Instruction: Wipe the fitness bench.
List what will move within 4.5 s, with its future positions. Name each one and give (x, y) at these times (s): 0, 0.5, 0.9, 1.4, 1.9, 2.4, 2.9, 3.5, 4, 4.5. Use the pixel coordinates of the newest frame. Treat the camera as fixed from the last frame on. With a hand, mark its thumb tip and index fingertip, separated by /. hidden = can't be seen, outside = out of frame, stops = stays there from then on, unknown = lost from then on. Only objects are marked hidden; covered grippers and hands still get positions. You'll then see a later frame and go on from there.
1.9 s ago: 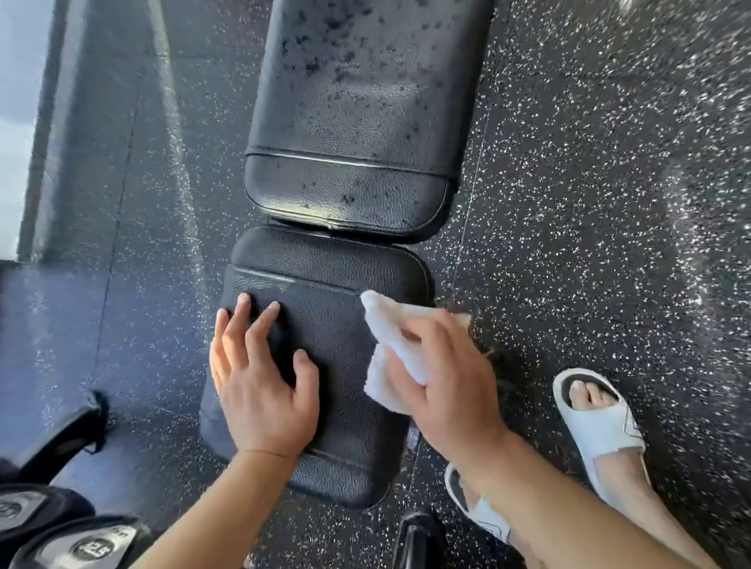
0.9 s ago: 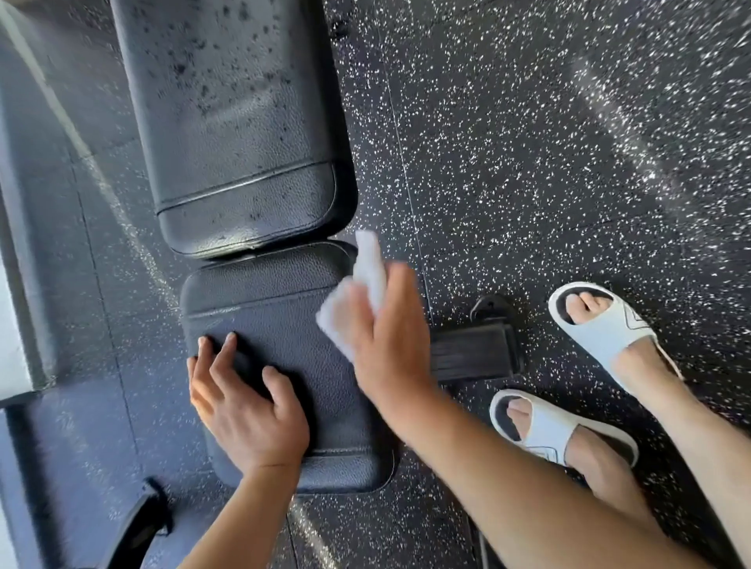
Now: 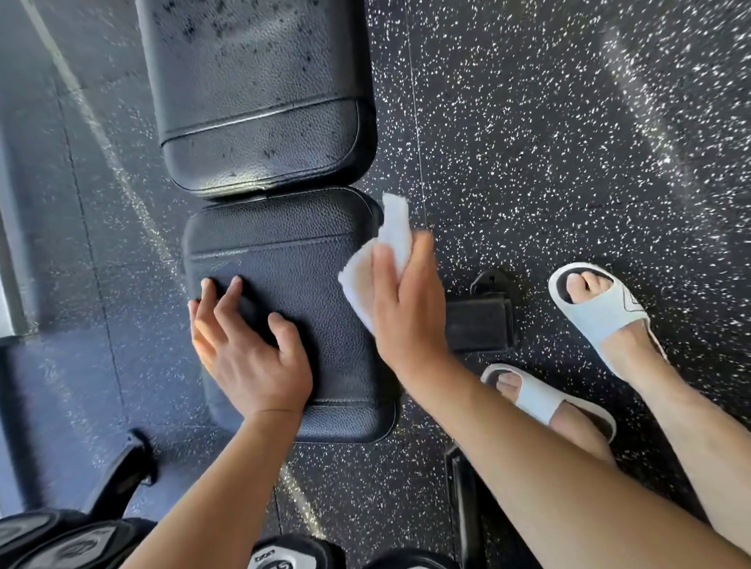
white cleaning cloth: (378, 260) (335, 294) (282, 229) (189, 240) (309, 227) (192, 171) (217, 177) (182, 191) (214, 176) (241, 159)
left hand: (269, 319)/(234, 287) (269, 319)/(235, 285) (274, 317)/(237, 286) (272, 315)/(235, 289) (278, 315)/(241, 286) stops
right hand: (383, 247)/(395, 259) (336, 308)/(342, 301) (278, 243)/(277, 220) (182, 239)/(171, 233) (303, 233)/(311, 226) (195, 171)/(194, 156) (221, 191)/(219, 183) (182, 196)/(165, 192) (209, 184)/(198, 169) (218, 166)/(234, 149)

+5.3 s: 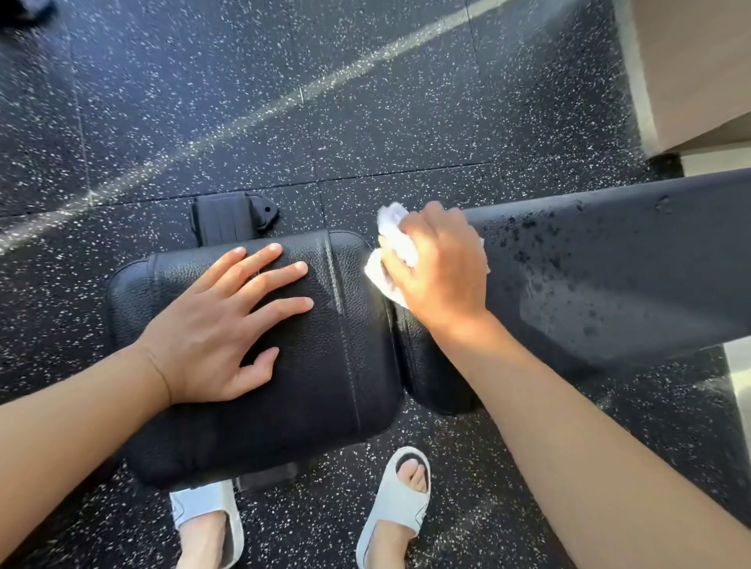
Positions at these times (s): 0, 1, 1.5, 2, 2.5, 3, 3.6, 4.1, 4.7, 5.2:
white cleaning cloth: (402, 252) (444, 237) (531, 207) (546, 273) (494, 307) (456, 294) (481, 246) (544, 252) (544, 251) (523, 333)
left hand: (274, 346)/(304, 297) (404, 273)/(393, 231) (402, 274)/(392, 235) (403, 274)/(392, 235) (405, 270)/(395, 234) stops
right hand: (396, 239)/(409, 232) (438, 225)/(457, 218) (540, 190)/(531, 196) (543, 260)/(558, 266) (493, 290)/(497, 285) (456, 285)/(458, 274) (475, 241)/(489, 229) (534, 243)/(545, 246) (539, 239)/(553, 249) (517, 325)/(513, 322)

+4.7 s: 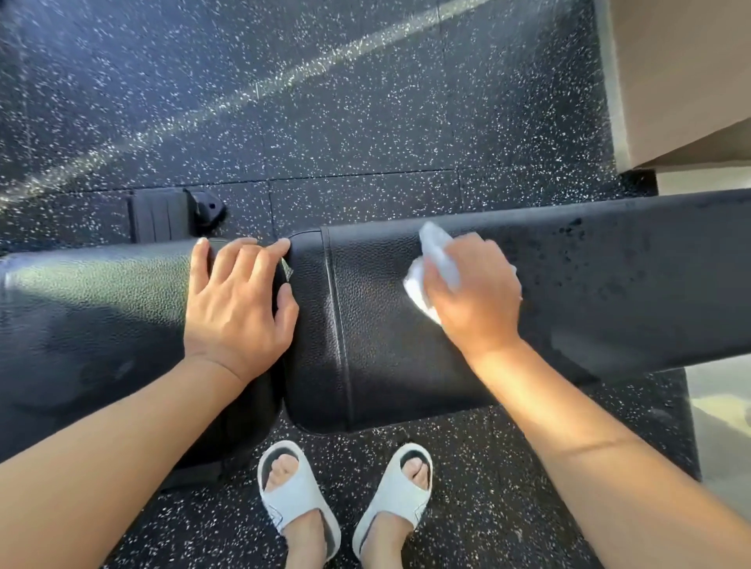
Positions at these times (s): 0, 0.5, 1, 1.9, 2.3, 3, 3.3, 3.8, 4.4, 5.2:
white cleaning cloth: (438, 272) (407, 356) (374, 379) (480, 348) (418, 282) (428, 215) (494, 384) (450, 261) (405, 239) (383, 217)
left hand: (284, 286)/(277, 247) (284, 286)/(279, 248) (305, 315)/(299, 269) (369, 308)/(345, 259) stops
right hand: (432, 259)/(447, 270) (401, 348)/(399, 344) (367, 381)/(380, 366) (470, 358)/(480, 341) (416, 275)/(433, 270) (423, 202)/(440, 203) (476, 381)/(478, 363) (447, 251)/(462, 251) (403, 227)/(418, 229) (377, 210)/(389, 204)

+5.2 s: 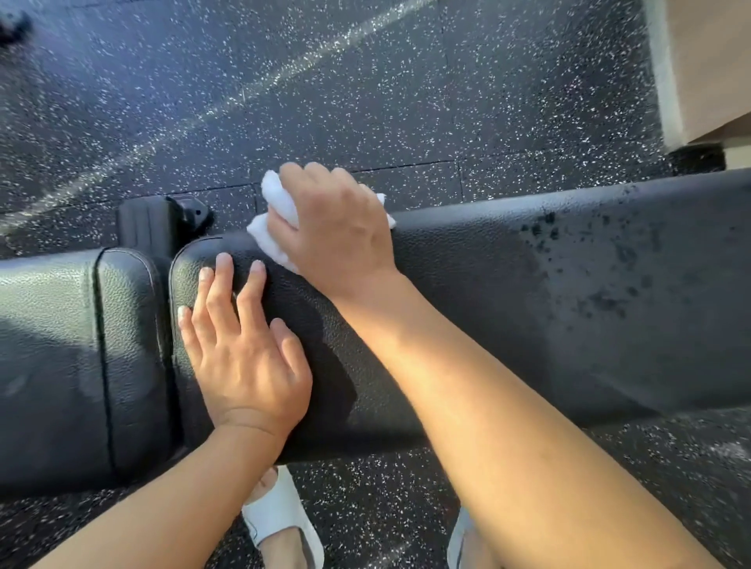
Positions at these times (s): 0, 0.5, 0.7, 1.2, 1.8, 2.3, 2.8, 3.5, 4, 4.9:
white cleaning cloth: (287, 218) (372, 216) (266, 223) (454, 218) (541, 377) (418, 406) (355, 383) (516, 363) (529, 237) (483, 225)
left hand: (274, 325)/(249, 269) (275, 327)/(248, 269) (275, 327)/(247, 272) (275, 325)/(248, 268) (271, 323)/(249, 269) (268, 324)/(250, 270) (278, 323)/(279, 259) (426, 289)/(422, 241) stops
right hand: (278, 210)/(295, 203) (363, 197)/(380, 196) (251, 211)/(266, 206) (449, 203)/(468, 206) (534, 359)/(549, 364) (407, 399)/(413, 381) (349, 378)/(362, 361) (503, 359)/(523, 352) (517, 226)/(539, 227) (476, 208)/(498, 218)

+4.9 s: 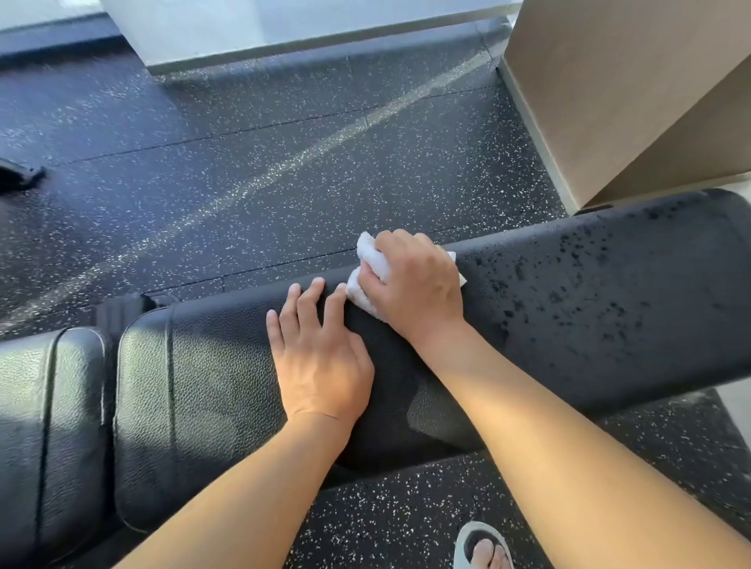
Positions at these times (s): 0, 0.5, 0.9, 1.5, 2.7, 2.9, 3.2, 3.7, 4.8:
white cleaning cloth: (378, 273) (492, 310) (393, 348) (390, 290) (601, 306) (439, 365) (534, 363) (586, 364) (696, 262)
left hand: (339, 333)/(334, 294) (343, 330)/(336, 286) (344, 330)/(336, 287) (340, 333)/(336, 291) (341, 330)/(332, 291) (339, 329)/(332, 292) (346, 325)/(338, 290) (518, 304)/(507, 266) (528, 290)/(507, 252)
right hand: (369, 261)/(388, 267) (484, 296)/(500, 295) (386, 341)/(402, 344) (384, 281)/(402, 283) (601, 295)/(613, 304) (436, 359)/(449, 352) (531, 368)/(545, 359) (584, 359)/(595, 358) (699, 248)/(705, 253)

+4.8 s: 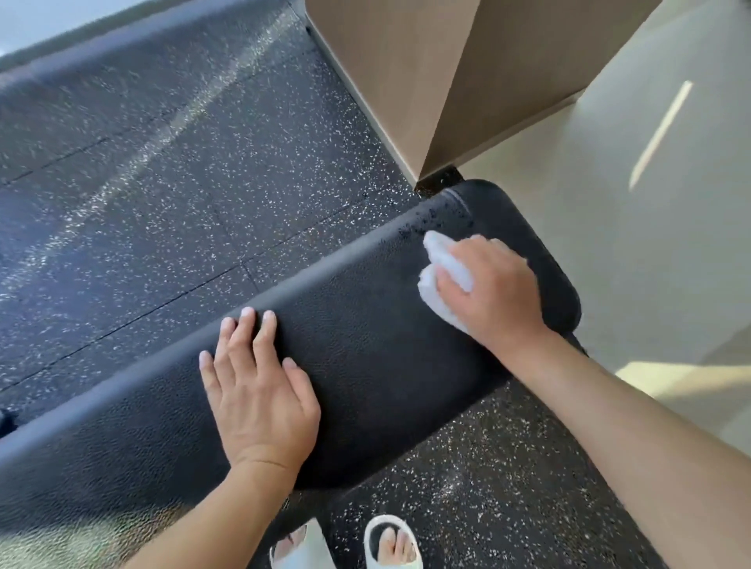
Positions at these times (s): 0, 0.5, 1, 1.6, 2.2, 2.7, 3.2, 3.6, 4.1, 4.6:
white cleaning cloth: (449, 277) (332, 309) (352, 222) (456, 184) (495, 252) (551, 288) (463, 177) (559, 251) (537, 230) (559, 237)
left hand: (285, 363)/(261, 321) (284, 364)/(260, 322) (286, 365)/(261, 321) (286, 364)/(263, 321) (436, 228)/(424, 197) (438, 222)/(422, 200) (434, 227)/(418, 203) (434, 228)/(419, 201) (439, 227)/(419, 200) (443, 227)/(419, 202)
right hand: (446, 265)/(458, 263) (325, 302)/(343, 301) (348, 208)/(360, 214) (454, 171)/(469, 181) (490, 241)/(502, 239) (549, 277)/(553, 276) (445, 165)/(473, 171) (549, 225)/(552, 247) (531, 233)/(533, 232) (560, 225)/(561, 247)

